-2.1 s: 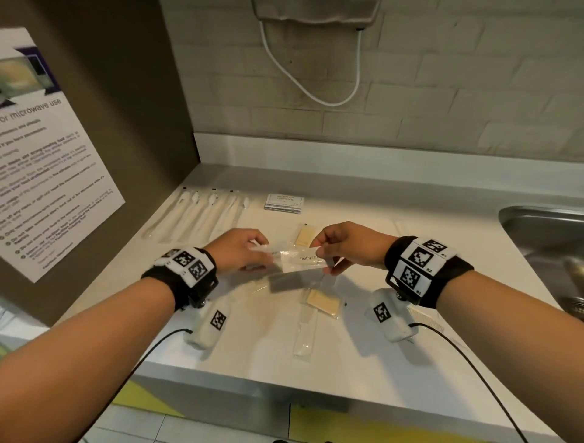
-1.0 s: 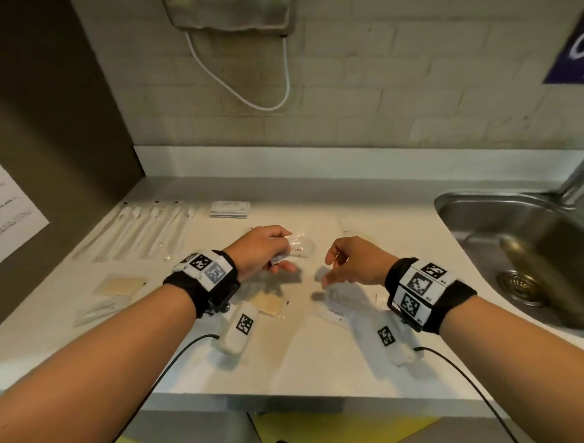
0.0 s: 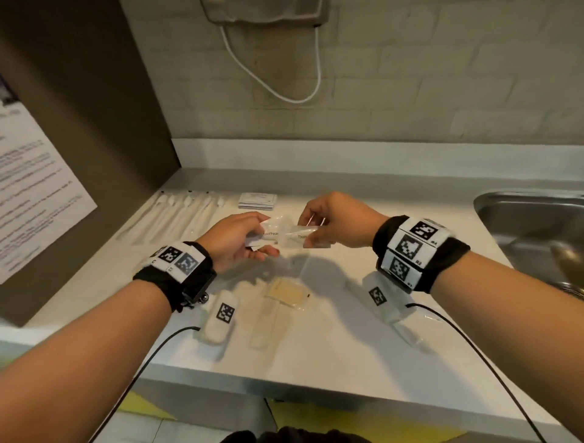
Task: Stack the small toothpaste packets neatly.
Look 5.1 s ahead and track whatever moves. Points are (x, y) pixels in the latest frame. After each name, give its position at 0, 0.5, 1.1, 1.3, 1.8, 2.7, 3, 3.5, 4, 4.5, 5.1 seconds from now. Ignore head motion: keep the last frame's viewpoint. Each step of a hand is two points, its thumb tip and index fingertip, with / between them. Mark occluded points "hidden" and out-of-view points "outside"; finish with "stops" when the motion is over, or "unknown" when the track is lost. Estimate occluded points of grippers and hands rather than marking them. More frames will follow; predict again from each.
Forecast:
white toothpaste packet stack: (267, 233) (175, 238) (90, 229) (103, 229) (120, 234) (160, 238) (155, 234) (199, 222) (276, 216) (324, 216) (334, 242)
white toothpaste packet: (134, 286) (134, 286) (123, 290) (129, 292) (141, 294) (166, 285) (176, 241) (203, 217) hidden hidden hidden
white toothpaste packet: hidden hidden hidden hidden hidden (391, 309) (391, 309) (391, 309) (391, 309) (391, 309) (377, 283)
left hand: (261, 230)/(276, 225) (176, 213)/(186, 226) (77, 216)/(86, 221) (91, 218)/(98, 222) (108, 224)/(121, 224) (153, 234)/(163, 225) (162, 231)/(168, 219) (192, 202)/(206, 199) (274, 204)/(281, 203) (324, 189)/(338, 208) (330, 220)/(335, 234)
right hand: (305, 244)/(302, 231) (177, 246)/(188, 219) (140, 288)/(133, 291) (144, 289)/(141, 284) (151, 303)/(156, 286) (179, 289)/(181, 289) (188, 252)/(192, 228) (213, 229)/(218, 210) (276, 235)/(289, 212) (327, 228)/(332, 207) (415, 308)/(411, 289)

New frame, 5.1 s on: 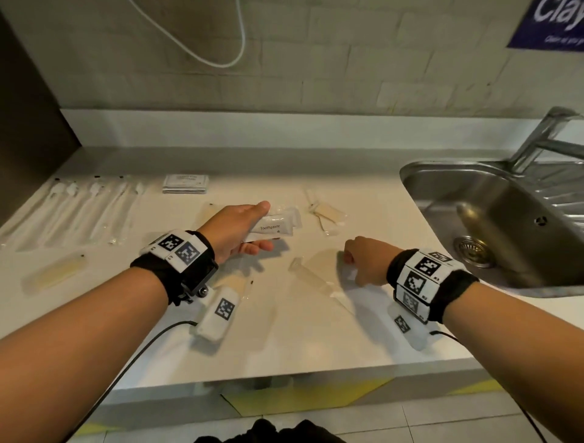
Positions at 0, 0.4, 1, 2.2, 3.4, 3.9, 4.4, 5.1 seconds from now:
white toothpaste packet stack: (275, 224) (267, 238) (223, 236) (151, 193) (164, 183) (175, 199) (184, 204) (175, 206)
white toothpaste packet: (320, 264) (309, 246) hidden hidden hidden hidden hidden hidden
left hand: (268, 201)/(275, 215) (264, 212)/(269, 227) (221, 201)/(235, 215) (162, 209)/(166, 184) (160, 197)/(167, 180) (160, 198)/(176, 193) (160, 211)/(173, 208) (164, 202)/(172, 207)
right hand: (356, 279)/(351, 261) (304, 243)/(296, 234) (204, 215)/(213, 204) (163, 206)/(166, 189) (165, 179)/(183, 169) (186, 202)/(189, 196) (196, 207)/(193, 208) (182, 214)/(187, 207)

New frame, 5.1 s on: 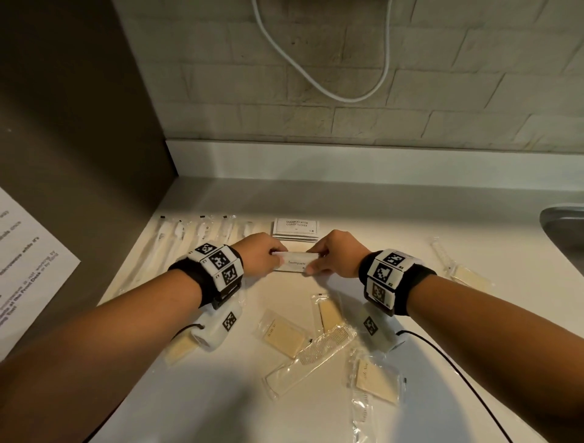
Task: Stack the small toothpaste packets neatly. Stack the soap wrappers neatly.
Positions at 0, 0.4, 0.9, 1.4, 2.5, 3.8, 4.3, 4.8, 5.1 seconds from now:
wrapped yellow soap: (285, 335) (285, 335) (285, 335) (285, 335) (285, 335) (281, 332) (241, 333) (195, 335) (167, 318)
wrapped yellow soap: (329, 313) (329, 313) (329, 313) (329, 313) (329, 313) (326, 301) (286, 288) (235, 250) (216, 260)
left hand: (282, 257)/(287, 261) (283, 252)/(276, 239) (282, 252)/(280, 244) (291, 268)/(294, 242) (283, 269)/(287, 244) (272, 315)/(263, 304) (248, 295)/(257, 282) (190, 306)/(207, 284) (175, 294)/(192, 268)
right hand: (303, 273)/(304, 261) (307, 266)/(318, 249) (303, 256)/(312, 251) (306, 264)/(314, 256) (306, 269)/(306, 253) (326, 313)/(330, 290) (282, 292)/(286, 259) (242, 266)/(226, 238) (223, 274)/(210, 229)

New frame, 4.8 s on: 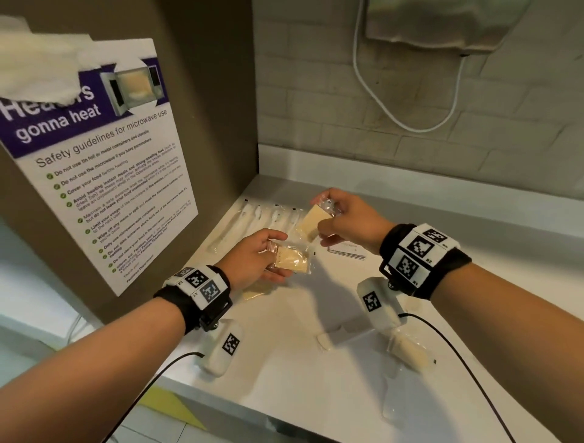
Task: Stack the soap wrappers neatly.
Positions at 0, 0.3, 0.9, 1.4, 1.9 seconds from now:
wrapped yellow soap: (292, 258) (277, 246) (272, 225) (256, 235) (237, 229)
wrapped yellow soap: (313, 222) (294, 230) (275, 223) hidden hidden
left hand: (273, 256)/(290, 241) (265, 244)/(279, 229) (264, 223)/(267, 213) (252, 234)/(256, 223) (228, 229)/(232, 215)
right hand: (320, 231)/(312, 209) (301, 238)/(296, 205) (277, 222)/(291, 217) (256, 229)/(263, 226) (254, 283)/(258, 278)

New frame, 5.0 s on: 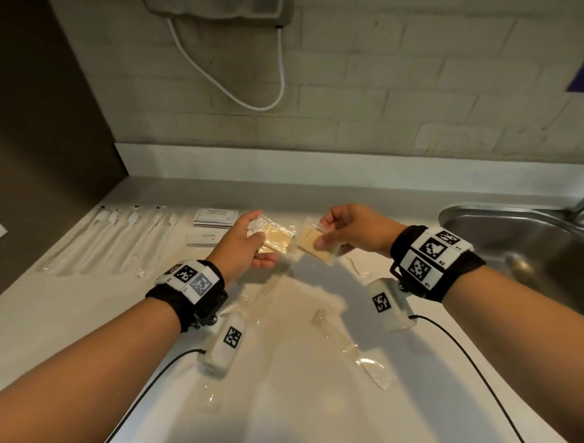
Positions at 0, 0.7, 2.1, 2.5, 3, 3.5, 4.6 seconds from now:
wrapped yellow soap: (276, 237) (200, 240) (146, 246) (143, 283) (148, 289) (149, 287) (195, 263)
wrapped yellow soap: (316, 243) (236, 232) hidden hidden hidden hidden hidden
left hand: (264, 233)/(262, 210) (191, 247)/(195, 226) (152, 245)/(156, 225) (144, 297)/(145, 274) (144, 307)/(147, 285) (143, 303)/(144, 288) (193, 263)/(182, 254)
right hand: (318, 245)/(320, 234) (236, 234)/(232, 213) (150, 259)/(148, 208) (162, 293)/(156, 271) (154, 307)/(158, 286) (157, 297)/(161, 287) (200, 265)/(215, 265)

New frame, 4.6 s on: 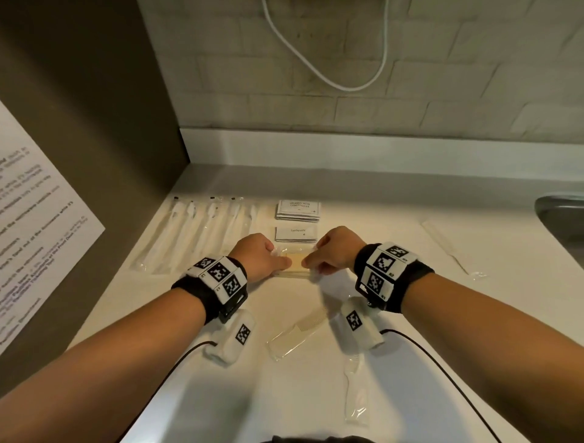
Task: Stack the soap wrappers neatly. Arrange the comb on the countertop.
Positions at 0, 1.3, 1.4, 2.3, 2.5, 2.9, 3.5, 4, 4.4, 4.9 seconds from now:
comb in clear wrapper: (301, 332) (318, 305) (325, 299) (374, 258) (376, 247) (368, 236) (364, 204) (349, 248) (361, 250) (363, 232)
comb in clear wrapper: hidden (394, 369) (381, 325) (461, 323) (444, 290) (411, 233) (445, 223) (457, 243) (435, 255) (451, 251)
left hand: (292, 262)/(274, 251) (317, 335)/(301, 331) (320, 323)/(311, 321) (398, 289)/(375, 285) (404, 274)/(378, 270) (392, 253)/(361, 242) (381, 217)/(379, 222) (364, 242)/(364, 245) (381, 235)/(370, 223) (439, 270)/(431, 250)
right hand: (303, 264)/(314, 263) (378, 359)/(397, 355) (390, 348)/(398, 347) (472, 347)/(491, 345) (451, 321)/(465, 315) (404, 248)/(427, 249) (444, 215)/(449, 226) (470, 243)/(462, 236) (448, 246)/(440, 245) (467, 247)/(456, 240)

